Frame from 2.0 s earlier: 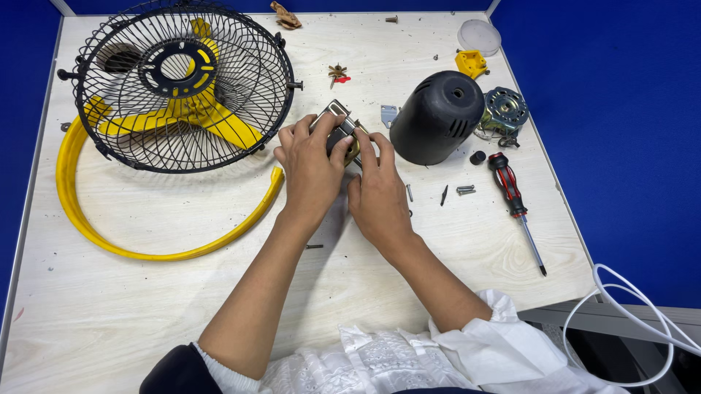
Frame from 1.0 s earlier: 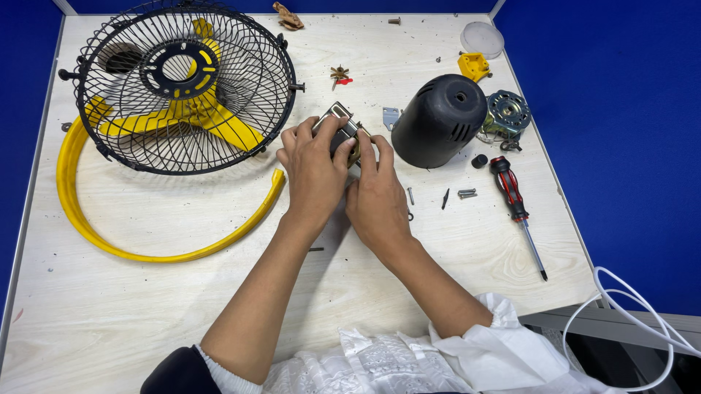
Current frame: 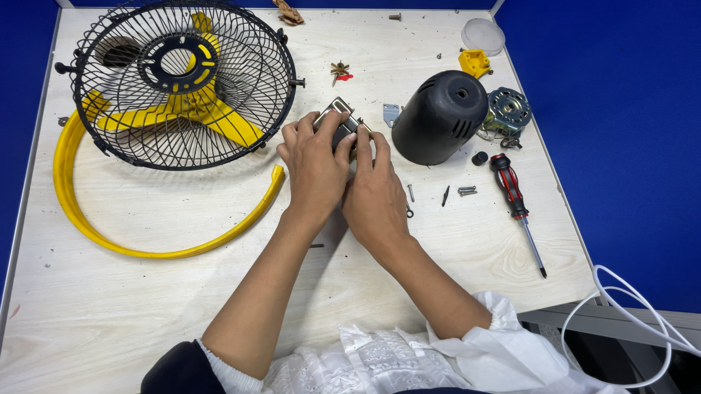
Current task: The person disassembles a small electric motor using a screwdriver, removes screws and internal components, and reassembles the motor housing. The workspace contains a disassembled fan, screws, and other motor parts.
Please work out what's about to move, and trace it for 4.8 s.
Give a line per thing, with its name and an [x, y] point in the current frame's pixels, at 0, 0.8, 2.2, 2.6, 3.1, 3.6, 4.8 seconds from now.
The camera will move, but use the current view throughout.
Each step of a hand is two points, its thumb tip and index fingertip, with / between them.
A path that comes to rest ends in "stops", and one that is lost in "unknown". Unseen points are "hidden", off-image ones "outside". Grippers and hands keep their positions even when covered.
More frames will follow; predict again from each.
metal electric motor: [343, 130] [339, 129] [338, 108] [340, 108] [334, 115] [337, 114] [340, 115]
red and black screwdriver: [517, 209] [517, 209] [517, 209] [517, 209] [515, 191] [483, 78] [387, 61]
left hand: [354, 138]/[346, 118] [350, 139]/[344, 119] [323, 100]/[329, 102] [339, 103]/[309, 97] [330, 112]/[321, 114] [336, 112]/[316, 113] [340, 115]/[316, 110]
right hand: [355, 181]/[366, 131] [351, 175]/[364, 126] [324, 149]/[376, 91] [398, 155]/[411, 127] [498, 183]/[517, 176] [491, 53]/[563, 4] [387, 9]/outside

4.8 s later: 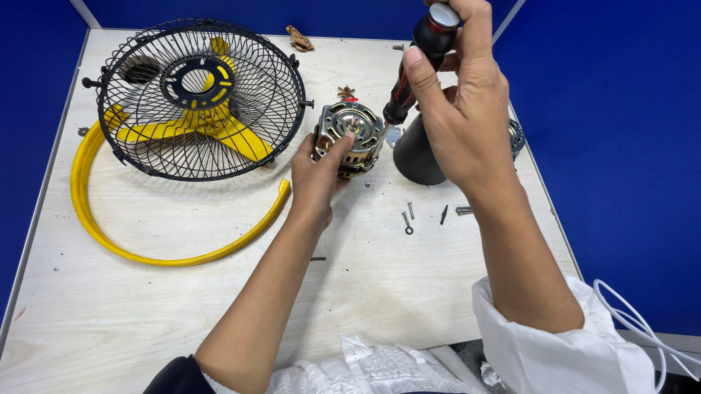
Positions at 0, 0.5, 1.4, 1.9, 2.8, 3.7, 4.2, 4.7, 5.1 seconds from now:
metal electric motor: [349, 139] [348, 140] [336, 133] [332, 134] [333, 135] [339, 136] stops
red and black screwdriver: [407, 92] [410, 93] [418, 94] [413, 88] [413, 93] [407, 104] [393, 99] stops
left hand: [350, 138]/[326, 134] [350, 139]/[317, 137] [330, 125]/[321, 146] [329, 122]/[337, 148] [330, 129]/[330, 140] [335, 128]/[337, 144] [333, 129]/[337, 143] [338, 130]/[346, 148] [336, 128]/[344, 149]
right hand: [400, 50]/[431, 2] [402, 63]/[437, 1] [412, 50]/[476, 6] [424, 57]/[464, 4] [425, 58]/[463, 19] [389, 73]/[454, 1] [398, 60]/[424, 3] [367, 41]/[420, 44] [404, 41]/[424, 5]

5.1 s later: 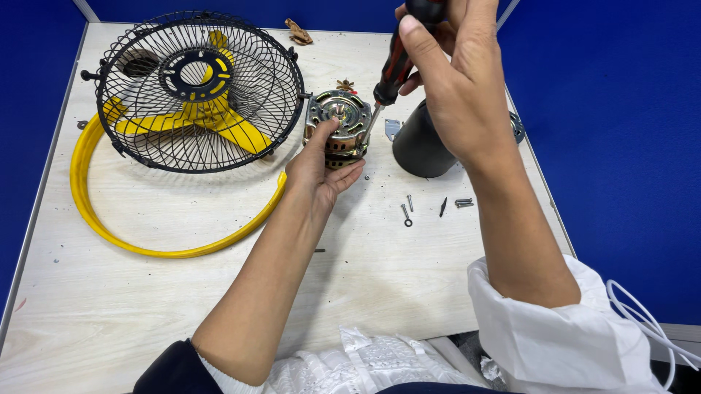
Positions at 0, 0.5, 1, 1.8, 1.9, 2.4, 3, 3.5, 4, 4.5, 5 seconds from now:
red and black screwdriver: [394, 74] [392, 73] [401, 62] [449, 54] [454, 53] [440, 49] [413, 54] [416, 49] [417, 50] [418, 53] [411, 54]
left hand: [336, 119]/[343, 141] [338, 120]/[343, 141] [337, 121]/[342, 142] [339, 121]/[339, 141] [338, 120]/[341, 141] [336, 119]/[340, 142] [336, 120]/[339, 142] [330, 119]/[335, 143] [328, 117]/[335, 144] [327, 115]/[337, 142] [331, 118]/[330, 146]
right hand: [404, 25]/outside [371, 33]/outside [393, 45]/outside [407, 21]/outside [408, 26]/outside [393, 35]/outside [390, 22]/outside [392, 57]/outside [383, 40]/outside [391, 45]/outside [387, 46]/outside

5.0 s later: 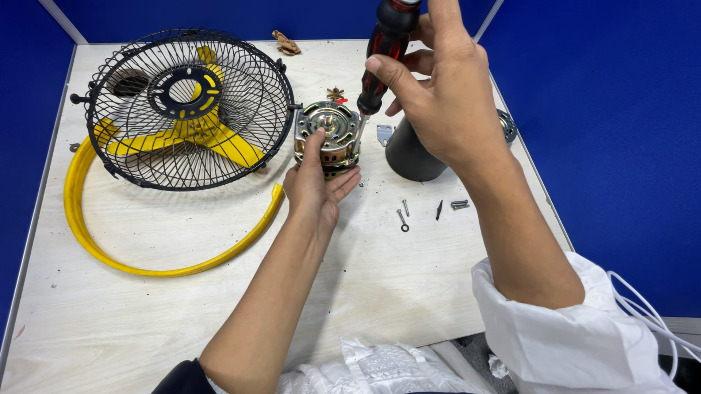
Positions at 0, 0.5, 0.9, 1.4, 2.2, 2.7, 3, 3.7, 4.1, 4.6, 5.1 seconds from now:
red and black screwdriver: [377, 81] [402, 78] [456, 155] [443, 210] stops
silver screw: [405, 207] [405, 207] [405, 207] [405, 207] [405, 207] [392, 185] [382, 168] [338, 160] [341, 163] hidden hidden
left hand: [322, 129]/[323, 156] [314, 127]/[323, 151] [320, 131]/[318, 144] [330, 136]/[330, 149] [322, 139]/[300, 146] [322, 135]/[308, 147] [326, 135]/[303, 147] [329, 132]/[312, 134] [326, 132]/[313, 136] [328, 131]/[304, 136] [327, 133]/[306, 143]
right hand: [368, 59]/outside [407, 36]/outside [438, 110]/[441, 65] [408, 199]/[395, 170] [402, 215]/[409, 204] [406, 198]/[409, 196] [386, 154]/[388, 140] [345, 154]/[349, 150] [347, 160]/[349, 149] [420, 170]/[421, 163] [362, 185]/[363, 178]

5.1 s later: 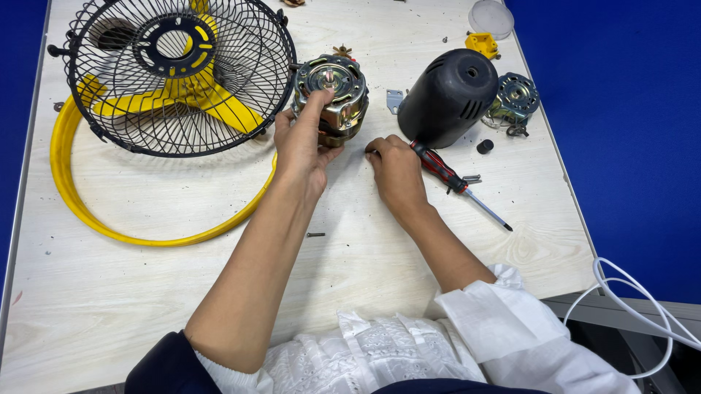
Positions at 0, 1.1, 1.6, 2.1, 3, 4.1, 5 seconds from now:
metal electric motor: [331, 98] [327, 97] [326, 97] [326, 97] [318, 110] [326, 129] [323, 127]
small metal nut: [367, 154] [345, 140] hidden hidden hidden hidden hidden
left hand: [330, 94]/[306, 106] [324, 88]/[302, 105] [324, 90]/[300, 104] [326, 97]/[302, 112] [336, 117]/[285, 92] [320, 115]/[307, 120] [321, 114]/[305, 120]
right hand: [365, 153]/[367, 146] [357, 139]/[351, 140] [352, 135]/[344, 138] [359, 131]/[349, 134] [354, 132]/[348, 136] [350, 133]/[350, 116] [345, 115]/[349, 124]

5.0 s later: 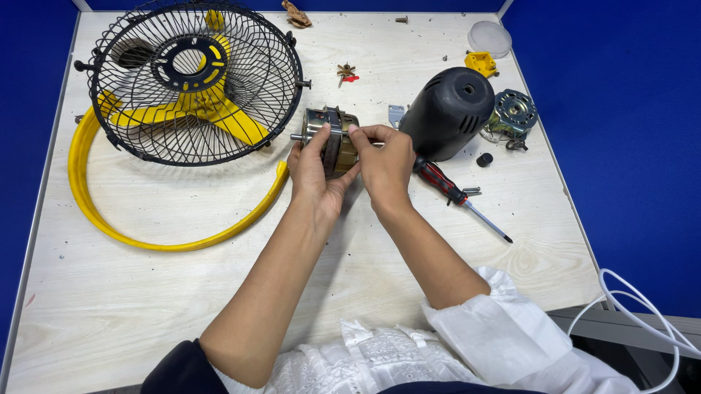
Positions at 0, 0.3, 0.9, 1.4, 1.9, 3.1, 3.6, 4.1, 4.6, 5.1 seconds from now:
left hand: [327, 128]/[312, 133] [315, 127]/[326, 130] stops
right hand: [351, 128]/[354, 137] [343, 135]/[345, 129] [350, 150]/[345, 129] [356, 158]/[342, 125] [360, 160]/[342, 112] [360, 161]/[343, 123] [361, 163]/[350, 116] [358, 167]/[341, 123] stops

